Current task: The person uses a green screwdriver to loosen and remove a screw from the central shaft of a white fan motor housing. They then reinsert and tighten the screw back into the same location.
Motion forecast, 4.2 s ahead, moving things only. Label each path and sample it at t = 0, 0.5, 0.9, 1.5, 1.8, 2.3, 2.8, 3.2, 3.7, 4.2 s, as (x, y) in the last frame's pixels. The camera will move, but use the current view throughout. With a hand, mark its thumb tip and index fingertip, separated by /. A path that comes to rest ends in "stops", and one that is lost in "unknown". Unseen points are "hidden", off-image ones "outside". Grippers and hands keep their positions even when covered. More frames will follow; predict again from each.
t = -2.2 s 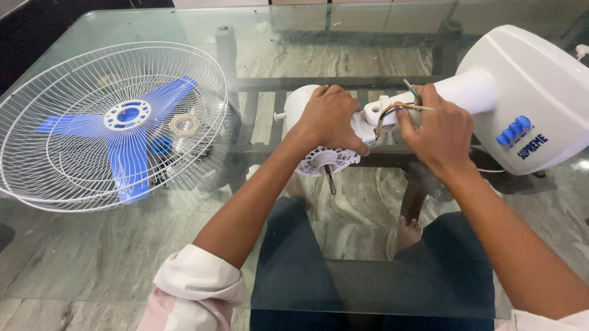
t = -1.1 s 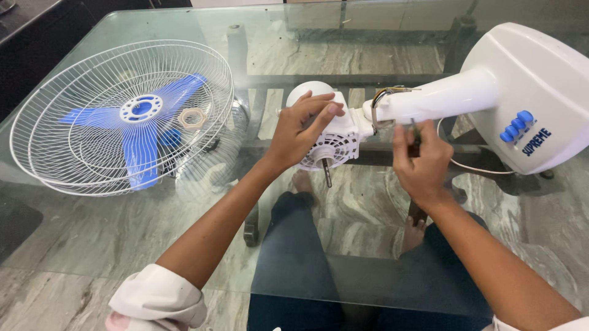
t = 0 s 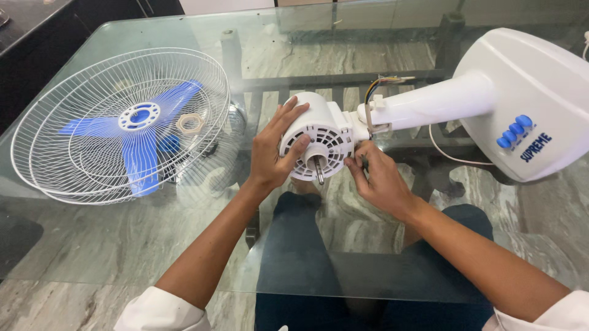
white table fan body with motor housing: (442, 101) (436, 99) (439, 101) (438, 101) (441, 102) (442, 112) (442, 107) (440, 113) stops
green screwdriver: (364, 165) (376, 157) (397, 133) hidden hidden hidden hidden (437, 138) (432, 141) (370, 163)
left hand: (308, 139)/(305, 107) (319, 155)/(304, 96) (334, 160)/(299, 93) (331, 158)/(298, 90) (329, 160)/(296, 94) (331, 159)/(296, 99) (330, 152)/(298, 97) (334, 155)/(295, 97) (336, 155)/(295, 99) (339, 158)/(294, 100)
right hand: (348, 162)/(361, 159) (359, 146)/(371, 150) (380, 124)/(383, 139) (473, 90)/(440, 83) (472, 85)/(450, 92) (487, 98)/(450, 93) (495, 107)/(452, 92) (491, 92)/(446, 105) (481, 94)/(440, 110) (386, 150)/(369, 155)

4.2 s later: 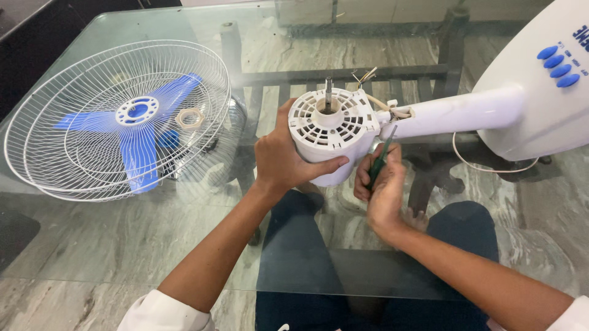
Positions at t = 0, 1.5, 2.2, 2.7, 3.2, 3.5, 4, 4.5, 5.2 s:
white table fan body with motor housing: (456, 113) (457, 119) (457, 116) (458, 114) (461, 115) (463, 114) (462, 115) (462, 115) (468, 110)
green screwdriver: (378, 165) (356, 78) (344, 76) (348, 74) (344, 76) (333, 82) (338, 79) (341, 77) (338, 82)
left hand: (346, 160)/(298, 97) (313, 122)/(311, 108) (334, 129)/(333, 113) (335, 125)/(335, 109) (333, 125)/(332, 112) (334, 124)/(332, 111) (332, 125)/(330, 111) (330, 124)/(330, 110) (333, 124)/(337, 110)
right hand: (396, 150)/(377, 155) (351, 83)/(347, 85) (342, 85)/(336, 83) (346, 81)/(338, 82) (335, 85)/(332, 84) (316, 78)/(334, 66) (324, 70)/(342, 66) (324, 68)/(347, 65) (329, 80)/(335, 68)

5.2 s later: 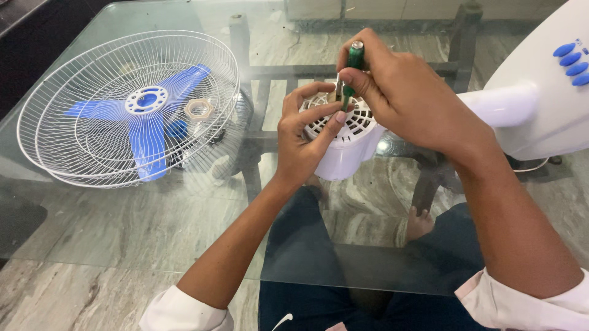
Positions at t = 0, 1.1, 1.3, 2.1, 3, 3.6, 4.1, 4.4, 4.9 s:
green screwdriver: (352, 75) (357, 70) (355, 71) (352, 71) (352, 75) (352, 75) (353, 75) (359, 74) (365, 79)
right hand: (343, 73)/(349, 62) (343, 58)/(370, 42) (339, 59)/(366, 44) (355, 63)/(353, 31) (344, 65)/(355, 45) (343, 64)/(354, 44) (346, 63)/(355, 42) (366, 61)/(365, 38) (354, 67)/(368, 41)

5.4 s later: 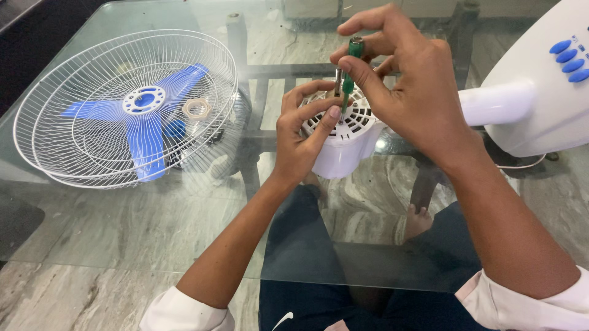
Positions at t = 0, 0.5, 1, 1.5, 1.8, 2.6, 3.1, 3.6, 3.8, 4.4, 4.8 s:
left hand: (339, 113)/(345, 102) (342, 116)/(342, 106) (342, 116)/(344, 107) (344, 117)/(342, 107) (339, 116)/(346, 105) (341, 117)/(345, 106) (344, 120)/(343, 109) (341, 119)/(345, 107) (343, 119)/(344, 109) stops
right hand: (341, 63)/(350, 34) (338, 64)/(351, 43) (363, 57)/(353, 43) (349, 67)/(340, 40) (352, 65)/(334, 47) (359, 57)/(346, 44) (342, 66)/(353, 42) (352, 66)/(330, 48) (341, 70)/(344, 38) (344, 61)/(362, 40) (344, 67)/(347, 35)

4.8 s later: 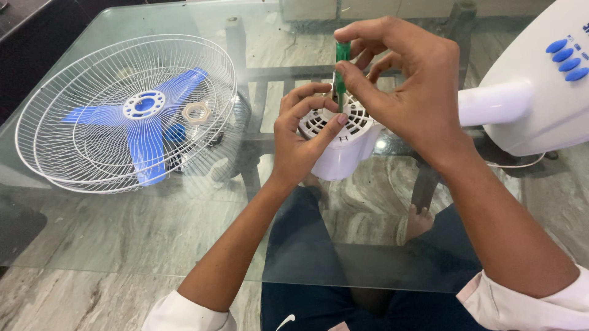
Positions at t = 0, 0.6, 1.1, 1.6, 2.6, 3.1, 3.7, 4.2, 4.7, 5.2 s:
white table fan body with motor housing: (473, 106) (479, 105) (479, 104) (469, 107) (467, 108) (465, 109) (456, 107) stops
green screwdriver: (341, 74) (366, 70) (372, 103) (362, 110) (357, 114) (360, 111) (352, 106) (331, 123) (336, 161) (344, 174)
small metal screw: hidden (341, 123) (340, 121) (337, 120) (336, 121) (333, 120) (317, 108) (260, 88) hidden hidden
left hand: (345, 121)/(337, 110) (331, 125)/(336, 111) (295, 116)/(309, 87) (299, 112)/(309, 90) (300, 111)/(309, 91) (300, 112)/(309, 91) (315, 110)/(314, 95) (261, 92)/(253, 77) (260, 113)/(257, 105) (254, 113)/(254, 103)
right hand: (340, 66)/(342, 35) (379, 54)/(361, 41) (345, 125)/(352, 112) (340, 129)/(346, 118) (341, 129)/(345, 122) (344, 125)/(337, 116) (325, 111)/(322, 106) (303, 124)/(312, 117) (326, 165)/(329, 162) (329, 162)/(333, 161)

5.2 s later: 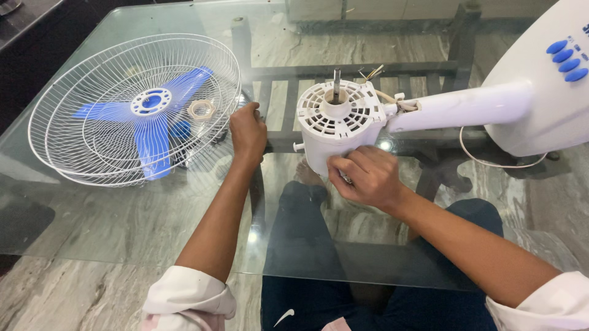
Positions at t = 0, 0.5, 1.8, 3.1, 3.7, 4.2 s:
white table fan body with motor housing: (458, 108) (458, 108) (457, 89) (459, 77) (462, 75) (466, 78)
green screwdriver: (345, 176) (355, 166) (379, 55) (377, 36) (376, 34) (371, 42)
left hand: (257, 112)/(257, 103) (273, 95)/(276, 88) (310, 133)/(313, 87) (314, 136)/(316, 90) stops
right hand: (330, 163)/(335, 162) (348, 165)/(352, 155) outside/(402, 35) outside/(390, 39) outside/(380, 48) (373, 10)/(367, 19)

